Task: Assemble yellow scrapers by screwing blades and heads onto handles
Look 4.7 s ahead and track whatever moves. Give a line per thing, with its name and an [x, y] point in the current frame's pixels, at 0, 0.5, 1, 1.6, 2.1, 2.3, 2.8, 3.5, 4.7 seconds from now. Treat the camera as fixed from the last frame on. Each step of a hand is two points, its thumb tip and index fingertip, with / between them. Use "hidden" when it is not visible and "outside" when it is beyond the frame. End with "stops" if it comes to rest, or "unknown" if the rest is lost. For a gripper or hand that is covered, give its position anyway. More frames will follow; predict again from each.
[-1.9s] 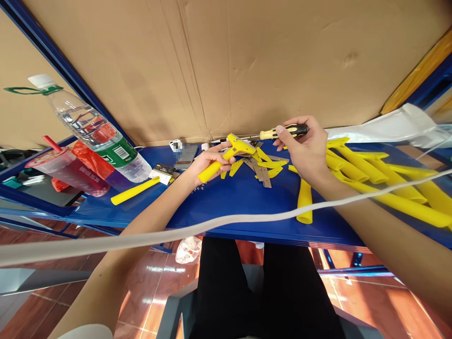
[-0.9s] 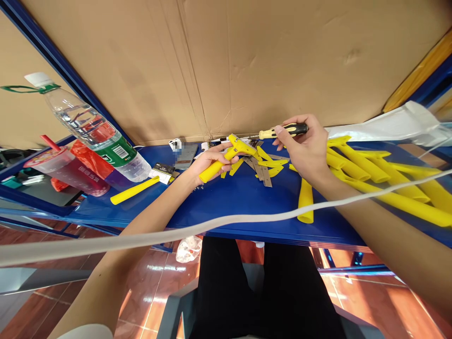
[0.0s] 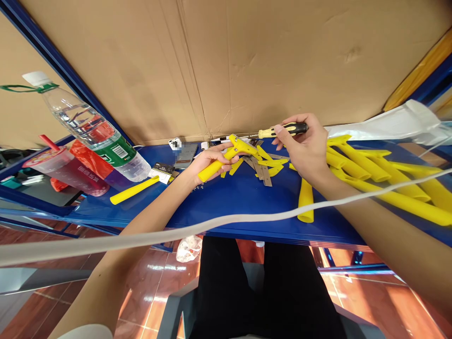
right hand: [273, 128]/[284, 125] [273, 129]/[283, 125] [270, 130]/[281, 127] [265, 135]/[276, 130] stops

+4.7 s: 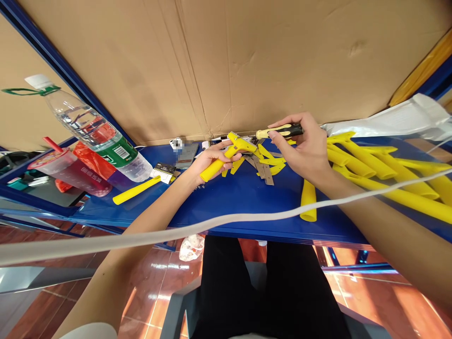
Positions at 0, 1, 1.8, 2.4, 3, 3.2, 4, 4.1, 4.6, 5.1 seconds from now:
yellow scraper: [227, 155] [227, 155] [231, 158] [235, 164] stops
black and yellow screwdriver: [272, 133] [270, 133] [276, 127] [280, 138] [288, 133] [286, 130] [277, 134] [272, 129] [260, 121] [274, 123]
left hand: [227, 161]/[238, 139] [227, 161]/[238, 139] [239, 166]/[236, 142] [249, 165]/[239, 150] [249, 167]/[241, 150] [250, 167]/[242, 151] [244, 169]/[239, 151] [243, 168]/[239, 151] [237, 166]/[233, 149] [242, 167]/[238, 147]
right hand: [266, 134]/[276, 127] [266, 136]/[274, 127] [269, 135]/[281, 121] [278, 139]/[288, 131] [288, 131]/[300, 122] [286, 132]/[297, 117] [277, 134]/[287, 123] [272, 130]/[282, 115] [255, 125]/[268, 106] [270, 122]/[284, 104]

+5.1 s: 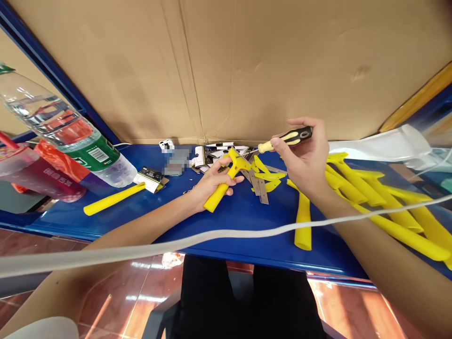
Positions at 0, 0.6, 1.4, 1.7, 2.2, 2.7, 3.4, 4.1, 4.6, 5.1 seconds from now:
black and yellow screwdriver: [275, 142] [278, 143] [275, 144] [278, 144] [267, 148] [277, 146] [274, 145] [275, 145] [280, 147] [272, 149]
left hand: [236, 184]/[233, 159] [239, 187]/[237, 163] [242, 186]/[236, 164] [243, 189]/[238, 165] [237, 183]/[231, 162] [241, 188]/[236, 166] [240, 187]/[234, 165] [241, 189]/[235, 166] [242, 191]/[236, 167] [236, 188]/[233, 163]
right hand: [271, 141]/[287, 123] [272, 147]/[286, 126] [267, 153]/[290, 120] [273, 152]/[295, 115] [262, 156]/[276, 132] [268, 150]/[287, 128] [272, 150]/[288, 128] [271, 151]/[286, 128] [275, 146]/[292, 130] [263, 152]/[279, 138]

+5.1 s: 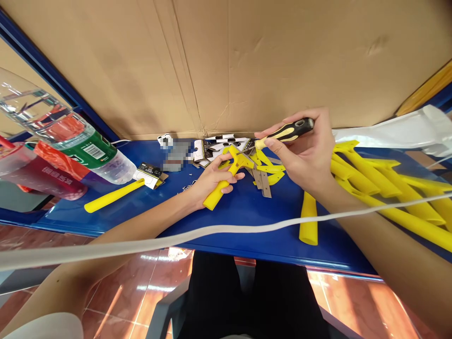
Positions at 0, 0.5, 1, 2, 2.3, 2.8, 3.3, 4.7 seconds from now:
yellow scraper: [227, 176] [229, 175] [225, 173] [219, 166] [218, 165] [218, 163] [200, 150] [194, 143]
black and yellow screwdriver: [274, 137] [281, 137] [278, 133] [268, 140] [269, 137] [271, 138] [264, 137] [231, 171]
left hand: [237, 181]/[233, 156] [238, 180]/[232, 154] [236, 178]/[229, 149] [230, 171]/[223, 144] [230, 170]/[221, 144] [230, 170]/[219, 139] [210, 151]/[199, 127] [200, 135]/[188, 121]
right hand: [265, 141]/[283, 125] [272, 133]/[296, 123] [270, 138]/[297, 128] [262, 148]/[267, 138] [262, 140]/[269, 136] [267, 132]/[271, 139] [263, 134]/[269, 138] [233, 178]/[231, 170]

